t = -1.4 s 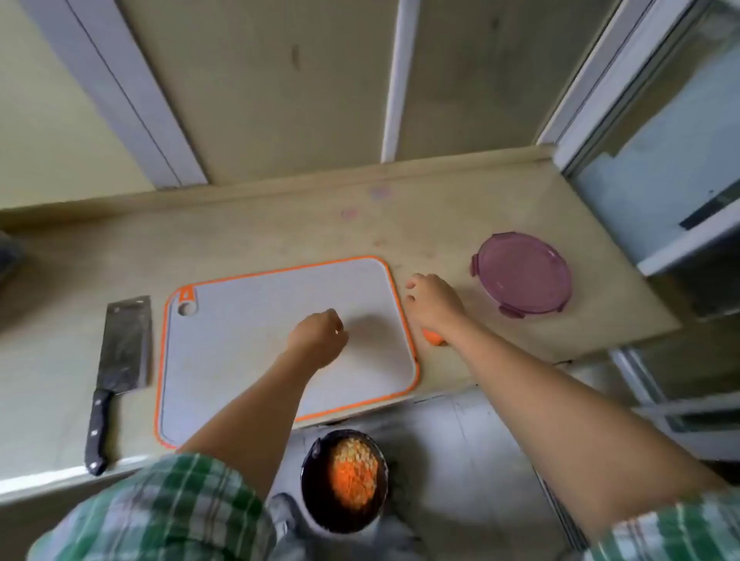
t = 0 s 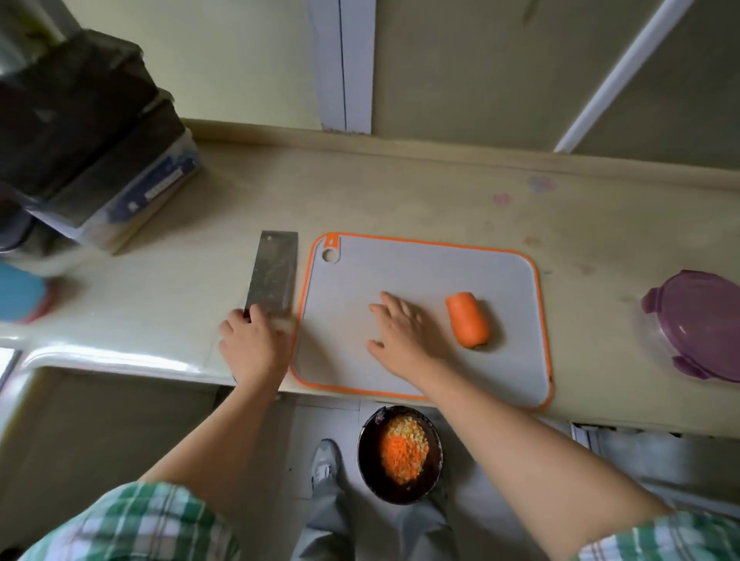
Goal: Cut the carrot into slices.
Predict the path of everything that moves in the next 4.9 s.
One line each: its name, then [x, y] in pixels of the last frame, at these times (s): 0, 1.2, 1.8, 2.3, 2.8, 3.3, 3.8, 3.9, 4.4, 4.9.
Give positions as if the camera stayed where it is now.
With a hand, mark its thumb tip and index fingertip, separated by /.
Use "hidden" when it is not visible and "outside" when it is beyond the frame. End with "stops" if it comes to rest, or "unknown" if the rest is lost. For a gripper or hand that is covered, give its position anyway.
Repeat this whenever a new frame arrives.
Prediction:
orange carrot chunk: [467, 319] [467, 319] [461, 312] [444, 319] [435, 318] stops
black-handled cleaver: [267, 295] [548, 273] [527, 318] [484, 323] [476, 319] [488, 301] [486, 313] [490, 319] [475, 320] [476, 300]
left hand: [271, 331]/[259, 317] [448, 313]/[436, 306] [468, 321]/[444, 298] [446, 328]/[433, 297] [436, 327]/[422, 300] [436, 318]/[424, 304] stops
right hand: [369, 337]/[372, 304] [526, 280]/[534, 280] [515, 333]/[516, 335] [477, 336]/[484, 339] [468, 327]/[479, 338] [483, 308]/[486, 299] [485, 320]/[484, 307] [490, 323]/[489, 313] [475, 328]/[471, 316] [469, 309]/[473, 306]

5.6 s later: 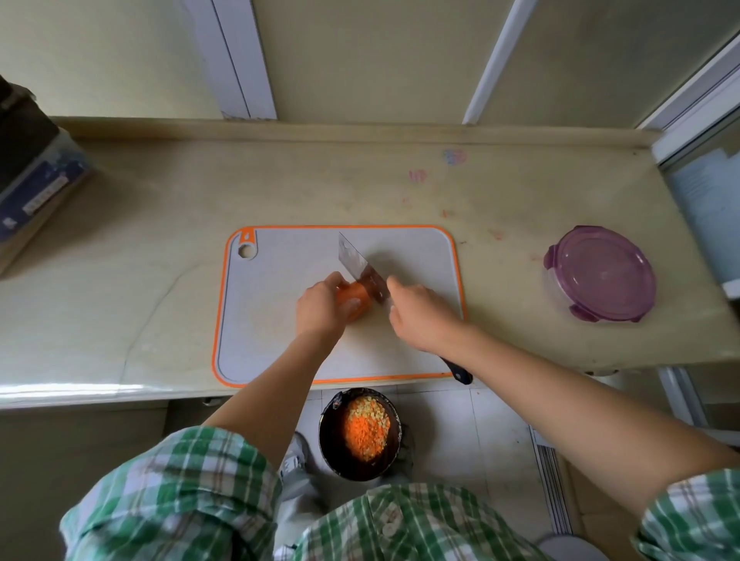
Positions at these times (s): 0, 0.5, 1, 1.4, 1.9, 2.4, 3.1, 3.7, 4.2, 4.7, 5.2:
black-handled cleaver: [385, 295] [376, 297] [385, 288] [388, 297] [386, 292] [391, 299] [372, 297] [373, 298] [380, 286] [374, 290] [371, 282]
right hand: [397, 303]/[396, 298] [384, 306]/[383, 293] [394, 297]/[394, 293] [398, 305]/[400, 303] [392, 297]/[395, 291] [403, 306]/[403, 303] [380, 308]/[381, 297] [380, 307]/[381, 297] [388, 290]/[388, 286] [382, 298]/[380, 289] [378, 289]/[380, 285]

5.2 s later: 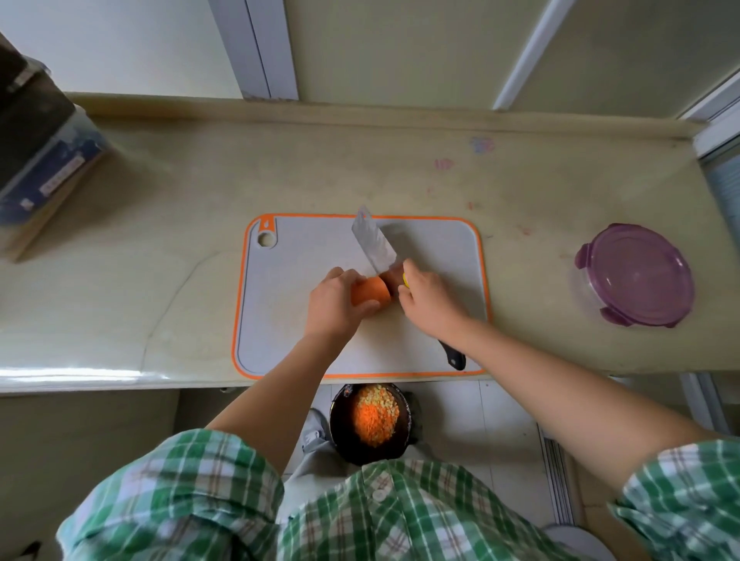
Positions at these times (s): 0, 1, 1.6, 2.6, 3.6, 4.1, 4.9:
orange carrot chunk: [369, 293] [368, 292] [366, 291] [360, 290] [334, 292] stops
black-handled cleaver: [395, 278] [391, 290] [395, 283] [389, 287] [357, 285] [365, 291] [352, 289]
left hand: [377, 301]/[363, 281] [376, 301]/[363, 281] [375, 299]/[358, 277] [369, 303]/[350, 275] [345, 304]/[325, 280] stops
right hand: [403, 285]/[405, 281] [402, 300]/[398, 292] [404, 291]/[406, 285] [398, 294]/[399, 289] [366, 290]/[367, 284] [376, 296]/[373, 291] [362, 299]/[360, 294]

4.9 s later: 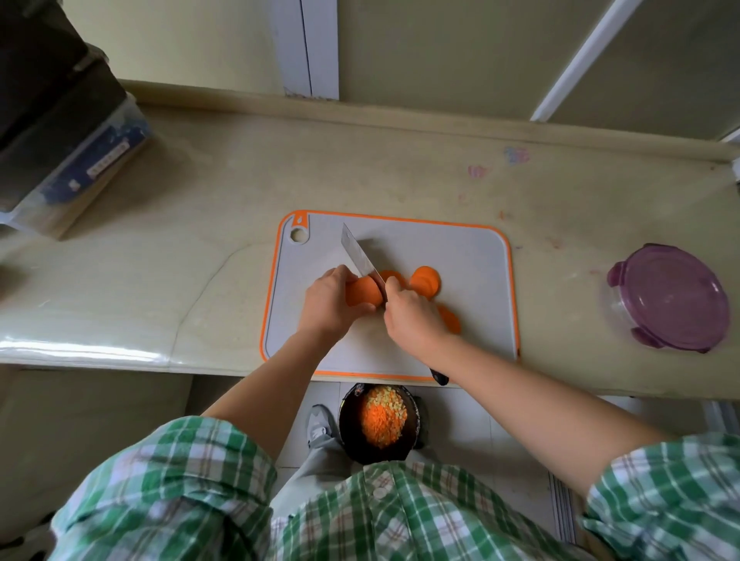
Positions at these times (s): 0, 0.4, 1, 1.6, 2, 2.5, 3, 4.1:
orange carrot chunk: [363, 293] [377, 292] [397, 297] [400, 294] [396, 297] stops
black-handled cleaver: [383, 290] [417, 291] [445, 283] [484, 284] [439, 290] [431, 297] [416, 293] [434, 295]
pile of round carrot slices: [423, 282] [442, 278] [470, 263] stops
left hand: [374, 306]/[353, 282] [387, 307]/[367, 279] [409, 311]/[388, 285] [412, 305]/[389, 282] [403, 306]/[384, 286] stops
right hand: [392, 300]/[390, 296] [424, 299]/[428, 293] [450, 291]/[455, 291] [482, 292]/[490, 293] [448, 295]/[459, 300] [442, 302]/[440, 295] [424, 300]/[423, 293] [446, 296]/[448, 296]

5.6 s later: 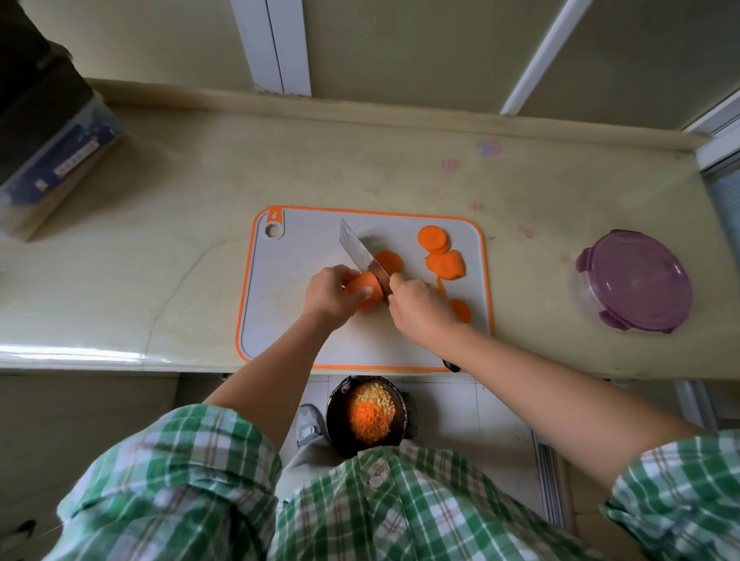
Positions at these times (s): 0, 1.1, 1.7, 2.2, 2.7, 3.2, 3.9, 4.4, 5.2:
black-handled cleaver: [385, 283] [426, 255] [405, 281] [398, 283] [389, 279] [415, 271] [413, 285] stops
pile of round carrot slices: [441, 253] [451, 231] [441, 246] stops
right hand: [395, 291]/[396, 289] [430, 265]/[440, 269] [412, 284]/[416, 281] [408, 288]/[409, 285] [400, 285]/[400, 287] [417, 277]/[425, 283] [422, 290]/[431, 295] [426, 297]/[432, 298] [420, 297]/[427, 298]

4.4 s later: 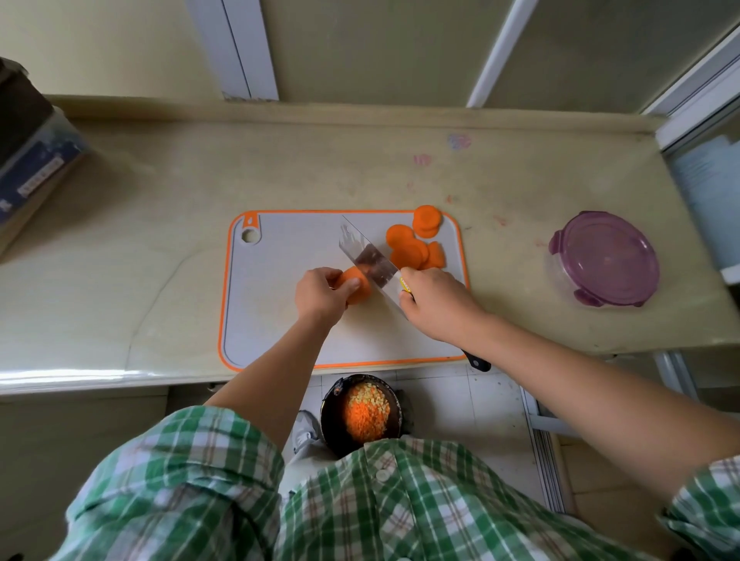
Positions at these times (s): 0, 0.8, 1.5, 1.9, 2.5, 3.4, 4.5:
black-handled cleaver: [392, 283] [389, 283] [369, 275] [393, 255] [384, 279] [367, 281] [395, 245]
left hand: [355, 278]/[338, 272] [358, 277]/[346, 275] [354, 276]/[346, 275] [352, 275]/[344, 274] [355, 279]/[342, 273] [351, 278]/[343, 273] [340, 274]/[327, 268]
right hand: [404, 288]/[410, 289] [398, 289]/[405, 289] [375, 285]/[383, 288] [399, 264]/[416, 268] [393, 282]/[403, 287] [378, 292]/[380, 295] [398, 251]/[403, 256]

